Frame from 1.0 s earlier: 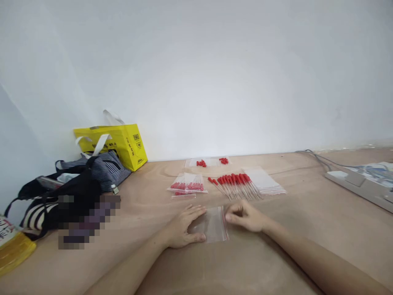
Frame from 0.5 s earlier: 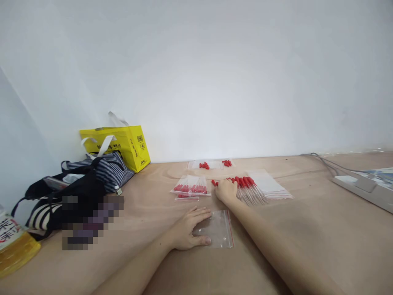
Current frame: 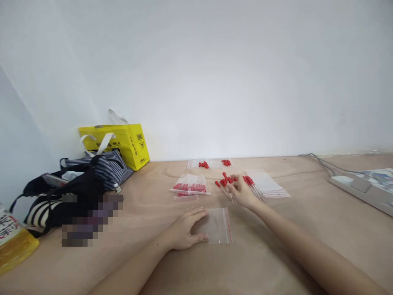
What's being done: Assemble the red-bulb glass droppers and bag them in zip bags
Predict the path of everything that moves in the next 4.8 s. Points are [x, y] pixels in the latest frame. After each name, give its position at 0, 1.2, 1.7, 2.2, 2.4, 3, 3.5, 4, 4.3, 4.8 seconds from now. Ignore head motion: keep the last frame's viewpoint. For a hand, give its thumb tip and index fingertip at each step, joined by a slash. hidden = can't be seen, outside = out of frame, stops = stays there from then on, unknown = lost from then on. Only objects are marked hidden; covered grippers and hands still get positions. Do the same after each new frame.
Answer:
red-bulb glass dropper: [230, 184] [216, 226] [219, 225] stops
red-bulb glass dropper: hidden hidden hidden hidden [238, 190] [241, 202] [218, 220] stops
red-bulb glass dropper: [221, 188] [221, 188] [221, 188] [221, 188] [221, 188] [221, 188] [221, 188] [214, 188] [247, 185] [244, 202]
left hand: [208, 240]/[209, 213] [211, 233]/[210, 207] [205, 242]/[208, 214] [205, 243]/[210, 217] [207, 242]/[211, 216] [203, 232]/[207, 210] stops
right hand: [228, 184]/[228, 179] [228, 222]/[228, 232] [221, 182]/[225, 181] unknown

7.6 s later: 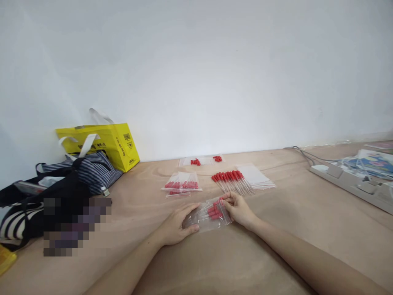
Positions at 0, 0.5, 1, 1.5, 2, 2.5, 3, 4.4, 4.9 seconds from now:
red-bulb glass dropper: [217, 202] [209, 210] [209, 210] [209, 210] [209, 210] hidden hidden hidden hidden
red-bulb glass dropper: hidden hidden [238, 176] [241, 175] [233, 195] [210, 207] [208, 208] hidden hidden
left hand: [198, 228]/[200, 206] [198, 227]/[200, 205] [198, 227]/[201, 206] [197, 227]/[200, 206] [198, 227]/[200, 205] [197, 226]/[201, 205] [198, 226]/[200, 206] [195, 216]/[203, 210] [200, 227]/[209, 215]
right hand: [219, 200]/[223, 201] [222, 198]/[222, 202] [237, 181]/[237, 178] [237, 178]/[244, 163] [234, 187]/[236, 187] [213, 202]/[216, 202] [224, 222]/[226, 217] [225, 212]/[224, 214] [224, 226]/[223, 220]

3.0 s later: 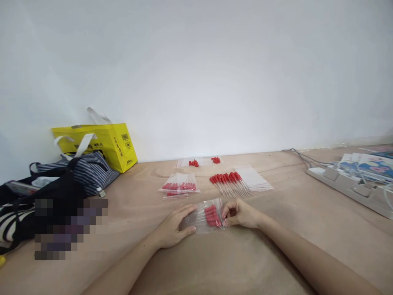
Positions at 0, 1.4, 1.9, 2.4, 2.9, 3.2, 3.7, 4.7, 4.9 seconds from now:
clear zip bag: [205, 216] [203, 215] [207, 215] [209, 209] [209, 207] [209, 206] [208, 204] stops
left hand: [195, 228]/[197, 208] [192, 218]/[201, 212] [197, 230]/[207, 217] [198, 221]/[206, 219] [202, 222]/[208, 215] [198, 221]/[200, 226] [200, 217]/[203, 219] [207, 215]/[211, 216] [207, 215]/[209, 216]
right hand: [222, 225]/[223, 219] [223, 214]/[221, 217] [221, 229]/[220, 222] [220, 230]/[221, 225] [219, 227]/[220, 220] [226, 215]/[226, 219] [224, 212]/[225, 218] [216, 213]/[216, 217] [215, 214]/[215, 218]

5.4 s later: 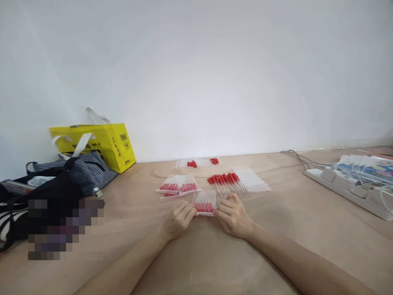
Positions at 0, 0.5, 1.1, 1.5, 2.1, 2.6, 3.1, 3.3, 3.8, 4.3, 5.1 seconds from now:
clear zip bag: [204, 202] [200, 215] [142, 201] [150, 190] [147, 190] stops
clear zip bag: hidden hidden hidden hidden [249, 179] [247, 167] [209, 178] [195, 208] [201, 217] [199, 219] [206, 231]
clear zip bag: hidden hidden hidden hidden hidden [249, 177] [214, 210] [210, 232] [238, 180] [252, 178] [252, 178]
left hand: [196, 211]/[194, 216] [193, 209]/[186, 203] [139, 201]/[137, 195] [146, 187]/[144, 183] [168, 203]/[172, 204] [171, 204]/[175, 205] [173, 202]/[175, 196] [182, 202]/[179, 191] [186, 221]/[189, 210] [196, 226]/[201, 206] [204, 249]/[205, 217]
right hand: [219, 212]/[218, 218] [216, 225]/[217, 230] [215, 222]/[214, 223] [218, 211]/[219, 215] [256, 180]/[260, 183] [260, 172]/[259, 174] [223, 185]/[227, 192] [210, 200]/[213, 204] [249, 171]/[249, 171] [240, 182]/[241, 183] [235, 176]/[236, 176]

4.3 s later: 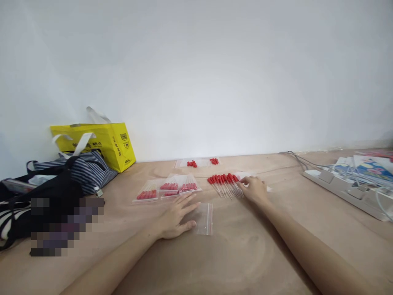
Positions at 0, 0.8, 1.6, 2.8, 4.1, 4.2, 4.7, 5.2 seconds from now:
clear zip bag: [199, 219] [206, 231] [211, 227] [210, 224] stops
red-bulb glass dropper: hidden [236, 181] [235, 200] [207, 228] stops
red-bulb glass dropper: hidden hidden hidden hidden [241, 175] [240, 173] [235, 196] [227, 202]
left hand: [196, 225]/[201, 206] [204, 248]/[205, 217] [210, 242]/[210, 214] [203, 234]/[206, 220] [198, 238]/[206, 223] [198, 240]/[207, 222] stops
right hand: [239, 183]/[241, 184] [235, 177]/[236, 177] [234, 194]/[238, 188] [242, 188]/[241, 185] [238, 178]/[241, 183] [237, 177]/[238, 183] [229, 198]/[241, 183] [226, 195]/[230, 198]

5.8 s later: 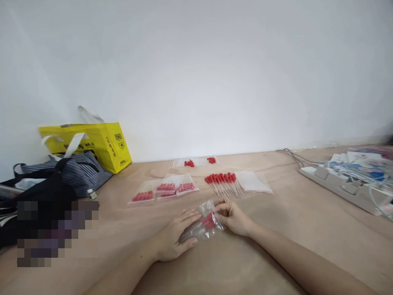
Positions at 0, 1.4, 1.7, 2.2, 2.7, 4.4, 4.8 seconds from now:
red-bulb glass dropper: hidden [235, 181] [238, 180] [235, 198] [223, 201] [206, 216] [206, 216]
red-bulb glass dropper: hidden hidden [234, 182] [234, 182] [234, 182] hidden [237, 195]
left hand: [195, 241]/[203, 216] [189, 240]/[196, 221] [190, 240]/[197, 218] [194, 241]/[199, 217] [193, 241]/[199, 213] [192, 235]/[199, 220] [192, 235]/[199, 219]
right hand: [211, 217]/[212, 218] [231, 177]/[234, 179] [236, 169]/[235, 170] [240, 186]/[240, 186] [230, 192]/[233, 195] unknown

